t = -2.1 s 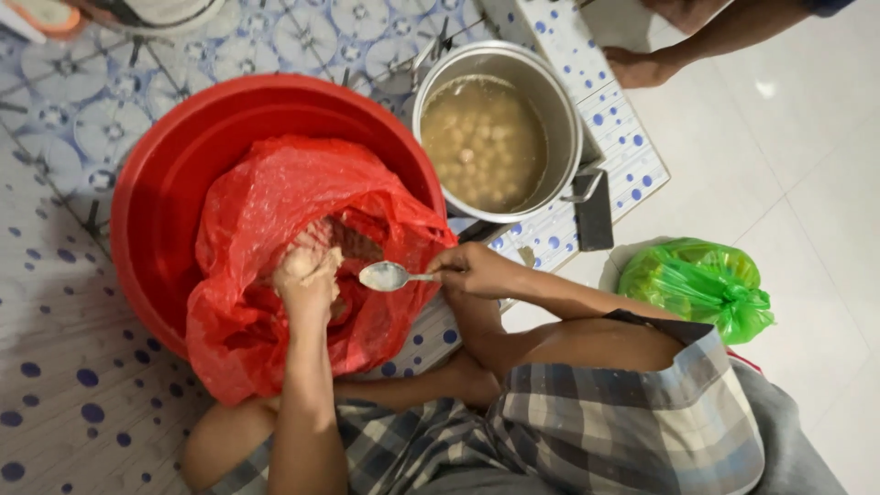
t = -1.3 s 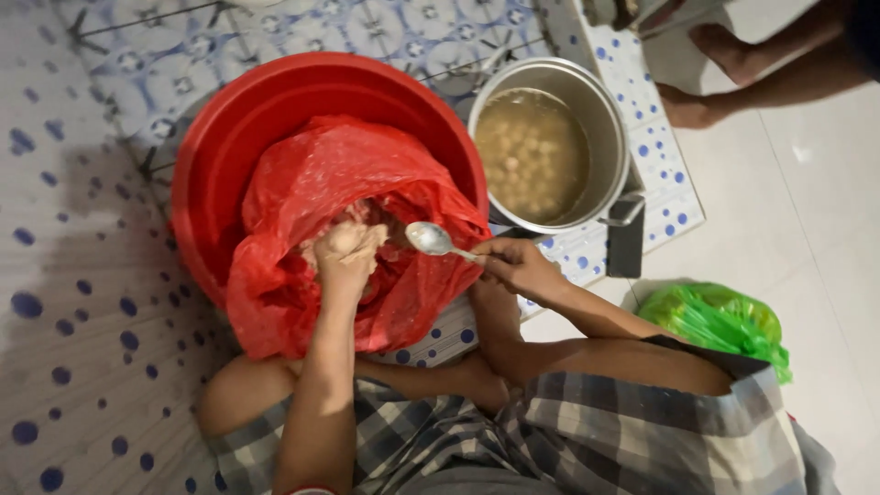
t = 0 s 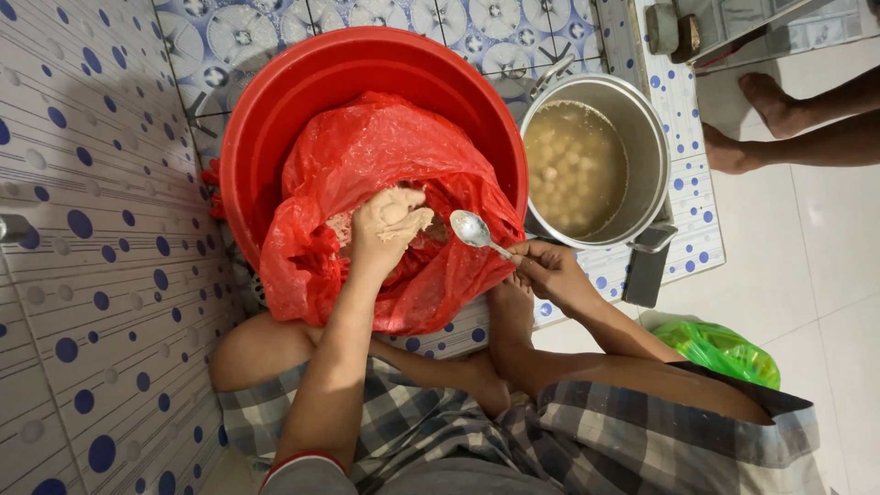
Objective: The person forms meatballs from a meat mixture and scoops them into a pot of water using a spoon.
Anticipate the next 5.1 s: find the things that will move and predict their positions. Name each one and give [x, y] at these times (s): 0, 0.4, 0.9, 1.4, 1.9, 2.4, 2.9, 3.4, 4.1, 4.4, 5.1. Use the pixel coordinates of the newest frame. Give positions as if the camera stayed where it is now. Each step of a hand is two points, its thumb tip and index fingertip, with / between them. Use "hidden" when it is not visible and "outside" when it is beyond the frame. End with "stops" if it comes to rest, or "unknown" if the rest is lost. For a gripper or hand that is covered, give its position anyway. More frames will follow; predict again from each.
metal spoon: [484, 239] [488, 228] [456, 214] [446, 226] [477, 223] [567, 155] [565, 144] [503, 171] [446, 231] [447, 231] [441, 242]
handful of meat paste: [397, 213] [393, 214] [420, 229] [410, 235] [411, 228] [394, 225] [389, 227] [397, 224] [396, 227] [405, 230] [397, 214]
raw meatball: hidden hidden [414, 222] [411, 226] [461, 211] [555, 142] hidden hidden hidden hidden hidden
left hand: [420, 216]/[419, 197] [409, 205]/[408, 203] [435, 222]/[434, 217] [433, 224]/[425, 234] [423, 229]/[417, 231] [410, 224]/[400, 230] [405, 225]/[398, 230] [415, 216]/[395, 211] [372, 196]/[399, 186] [382, 184]/[396, 222] [384, 180]/[387, 205]
right hand: [515, 257]/[505, 254] [520, 250]/[511, 247] [501, 246]/[486, 233] [483, 250]/[470, 240] [512, 244]/[504, 240] [575, 178]/[571, 170] [571, 170]/[568, 159] [530, 198]/[524, 188] [473, 253]/[461, 249] [473, 252]/[460, 249] [477, 267]/[461, 237]

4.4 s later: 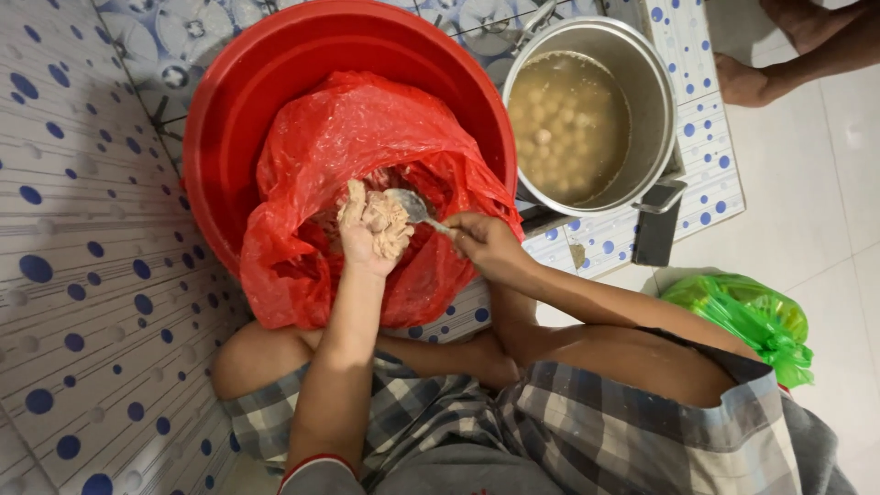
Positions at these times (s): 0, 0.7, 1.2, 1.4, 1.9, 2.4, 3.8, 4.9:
metal spoon: [424, 216] [415, 229] [425, 216] [454, 191] [422, 209] [438, 213] [422, 239] [477, 212]
handful of meat paste: [380, 220] [370, 203] [360, 220] [357, 199] [365, 197] [381, 200] [400, 213] [377, 210]
left hand: [347, 175]/[368, 213] [351, 169]/[358, 196] [363, 170]/[379, 186] [335, 154]/[351, 179] [329, 156]/[348, 184] [345, 162]/[362, 185] [365, 181]/[395, 186] [384, 189]/[391, 211]
right hand: [454, 235]/[440, 233] [459, 250]/[435, 222] [470, 224]/[454, 209] [497, 222]/[479, 198] [459, 238]/[443, 224] [466, 236]/[453, 224] [477, 256]/[449, 238] [512, 238]/[498, 226]

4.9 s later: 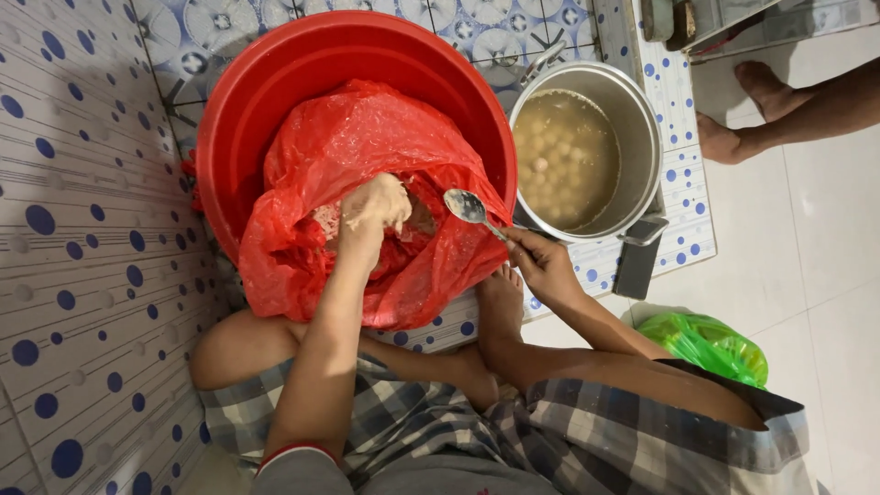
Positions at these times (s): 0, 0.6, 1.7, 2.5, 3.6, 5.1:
metal spoon: [480, 217] [480, 219] [479, 221] [478, 222] [474, 185] [561, 186]
handful of meat paste: [386, 202] [390, 209] [385, 205] [390, 208] [391, 210] [391, 221]
raw meatball: hidden hidden hidden [380, 198] hidden [546, 174]
left hand: [395, 183]/[400, 205] [415, 209]/[401, 190] [404, 190]/[404, 202] [430, 222]/[405, 204] [417, 201]/[409, 207] [405, 219]/[397, 223]
right hand: [511, 246]/[498, 233] [511, 247]/[499, 233] [509, 248]/[498, 236] [506, 249]/[495, 235] [508, 218]/[497, 202] [579, 214]/[575, 203]

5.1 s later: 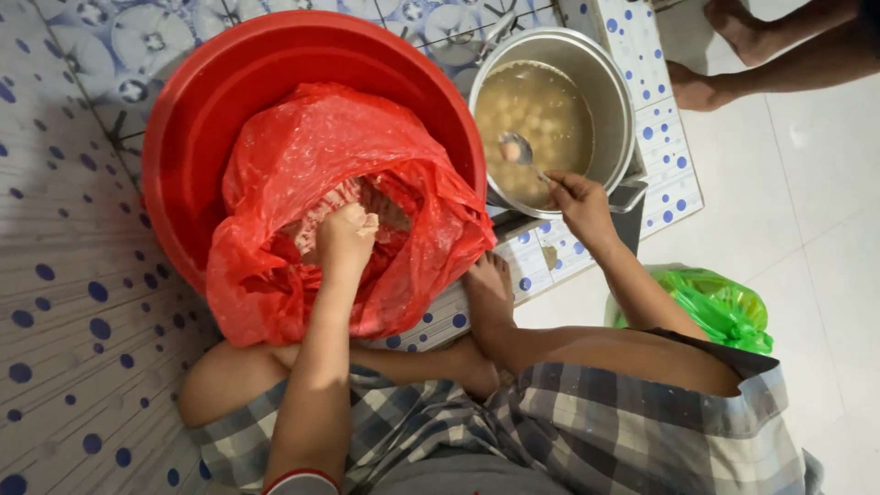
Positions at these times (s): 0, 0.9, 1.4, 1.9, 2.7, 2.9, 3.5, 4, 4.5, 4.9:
metal spoon: [528, 161] [537, 191] [544, 180] [549, 181] [553, 179] [552, 180] [551, 183] [548, 191] stops
handful of meat paste: [357, 223] [342, 238] hidden hidden [313, 247] [326, 248] [296, 227] [310, 231] [349, 228] [355, 228]
left hand: [372, 219]/[365, 224] [361, 238]/[341, 223] [292, 238]/[284, 238] [272, 247]/[271, 246] [307, 245]/[312, 241] [322, 225]/[336, 230] [305, 232]/[302, 231] [315, 219]/[315, 201] [361, 228]/[347, 196] [386, 224]/[376, 208]
right hand: [550, 187]/[545, 177] [564, 205]/[558, 202] [574, 199]/[562, 190] [572, 201]/[565, 191] [580, 200]/[568, 191] [578, 200]/[568, 191] [579, 205]/[567, 194] [576, 212]/[566, 202] [573, 213]/[563, 203] [568, 212]/[561, 202]

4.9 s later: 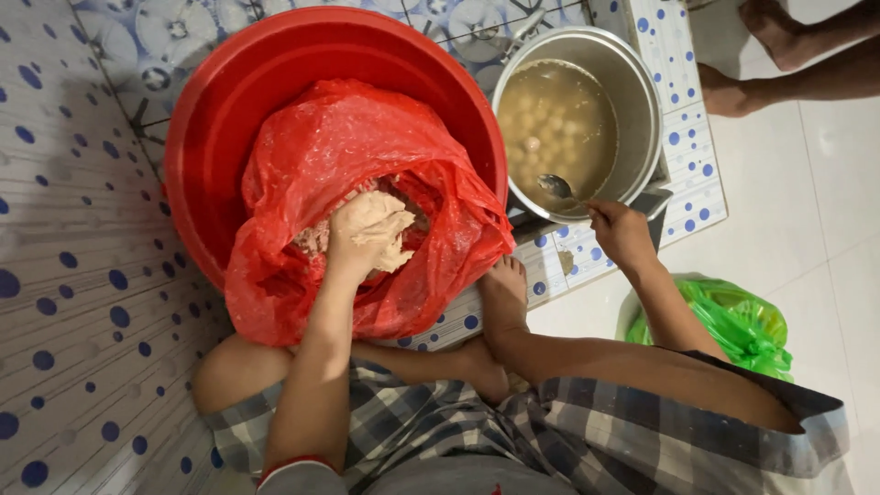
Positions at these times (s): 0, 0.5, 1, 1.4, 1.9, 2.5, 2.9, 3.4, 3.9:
metal spoon: [568, 194] [568, 193] [570, 194] [571, 191] [571, 192] [488, 164] [405, 195] [418, 208] [564, 158]
handful of meat paste: [377, 226] [370, 224] [373, 225] [373, 220] [372, 223] [380, 211] [389, 222] [383, 217] [376, 203]
raw meatball: hidden hidden hidden hidden hidden hidden [380, 210] [395, 206] [547, 148]
left hand: [408, 222]/[398, 207] [383, 205]/[384, 219] [395, 222]/[383, 222] [392, 204]/[393, 205] [389, 216]/[378, 229] [406, 208]/[399, 191] [409, 214]/[401, 225] [394, 202]/[394, 211] [389, 195]/[379, 204]
right hand: [593, 217]/[587, 206] [595, 215]/[589, 205] [597, 215]/[590, 205] [599, 214]/[594, 205] [599, 214]/[593, 205] [533, 201]/[517, 182] [455, 221]/[435, 206] [459, 224]/[445, 220] [584, 185]/[580, 177]

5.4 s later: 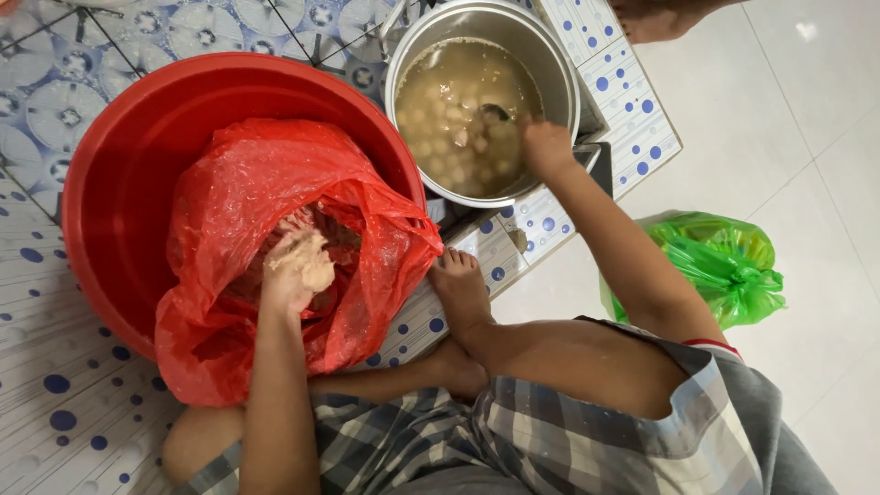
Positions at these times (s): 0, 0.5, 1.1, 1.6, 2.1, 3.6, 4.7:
metal spoon: [505, 120] [523, 128] [501, 143] [485, 142] [480, 145] [338, 231] [424, 183]
handful of meat paste: [303, 258] [310, 252] [322, 257] [307, 266] [317, 262] [327, 262] [322, 247]
raw meatball: hidden hidden hidden hidden hidden [315, 251] [402, 177]
left hand: [314, 245]/[305, 232] [326, 232]/[302, 222] [345, 243]/[333, 242] [325, 244]/[323, 255] [333, 255]/[320, 265] [347, 245]/[334, 242] [338, 238]/[333, 249]
right hand: [531, 137]/[525, 121] [542, 149]/[541, 139] [535, 161]/[524, 150] [520, 159]/[510, 150] [516, 162]/[506, 155] [398, 247]/[376, 235] [465, 198]/[457, 194]

